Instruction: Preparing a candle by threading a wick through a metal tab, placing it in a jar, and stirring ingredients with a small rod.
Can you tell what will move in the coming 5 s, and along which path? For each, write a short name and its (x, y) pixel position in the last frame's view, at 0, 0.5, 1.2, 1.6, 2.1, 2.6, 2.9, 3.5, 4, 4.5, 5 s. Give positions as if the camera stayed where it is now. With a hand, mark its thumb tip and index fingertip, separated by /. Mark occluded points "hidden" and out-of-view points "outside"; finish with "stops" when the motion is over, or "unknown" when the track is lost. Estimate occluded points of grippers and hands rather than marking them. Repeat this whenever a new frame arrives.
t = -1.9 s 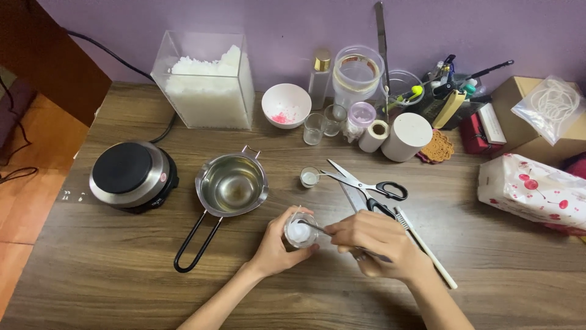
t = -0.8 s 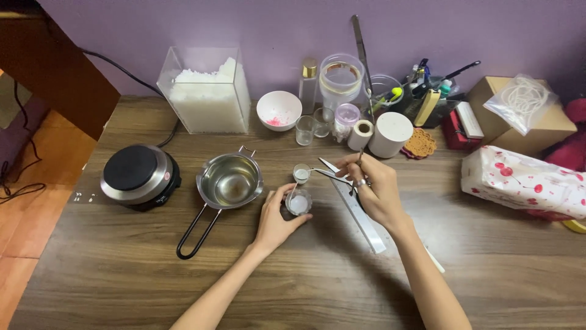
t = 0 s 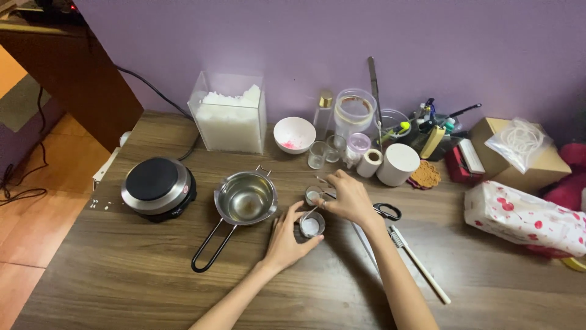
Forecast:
thin metal stirring rod: (330, 184) (327, 189) (342, 185) (385, 163) (375, 179) (353, 209) (344, 213) (340, 213) (340, 213) (345, 210) (339, 211)
small shot glass with wick: (313, 195) (313, 195) (321, 193) (312, 223) (308, 226) (305, 227) (299, 222) stops
left hand: (320, 238)/(303, 202) (319, 230)/(304, 197) (321, 206)/(314, 185) (321, 230)/(310, 209) (313, 231)/(302, 210) (312, 230)/(299, 211) stops
right hand: (317, 206)/(326, 187) (318, 210)/(320, 186) (317, 204)/(326, 178) (386, 165)/(369, 176) (379, 179)/(363, 186) (346, 208)/(339, 215) (340, 213)/(333, 217) stops

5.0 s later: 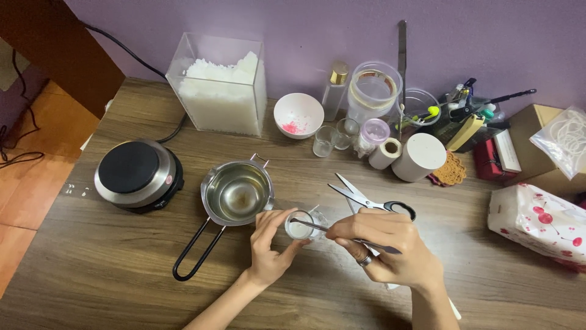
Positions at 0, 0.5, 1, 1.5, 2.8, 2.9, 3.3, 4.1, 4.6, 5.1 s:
thin metal stirring rod: (345, 236) (347, 230) (347, 230) (355, 228) (347, 229) (347, 229) (346, 228) (373, 190) (394, 169) (388, 168)
small shot glass with wick: (299, 225) (298, 226) (298, 226) (296, 225) (298, 224) (298, 224) (298, 224) (329, 207) (326, 201) (327, 200)
left hand: (308, 238)/(295, 212) (307, 238)/(295, 212) (306, 238)/(295, 212) (306, 237)/(296, 210) (304, 237)/(298, 210) (304, 237)/(298, 209) (303, 238)/(297, 209) (343, 217)/(322, 190) (343, 210)/(319, 184) (340, 208)/(317, 188)
right hand: (344, 234)/(334, 239) (344, 230)/(335, 235) (344, 228)/(334, 234) (351, 229)/(340, 233) (344, 228)/(334, 233) (343, 229)/(333, 233) (344, 227)/(333, 233) (384, 176)/(371, 178) (412, 159)/(395, 166) (407, 156)/(393, 164)

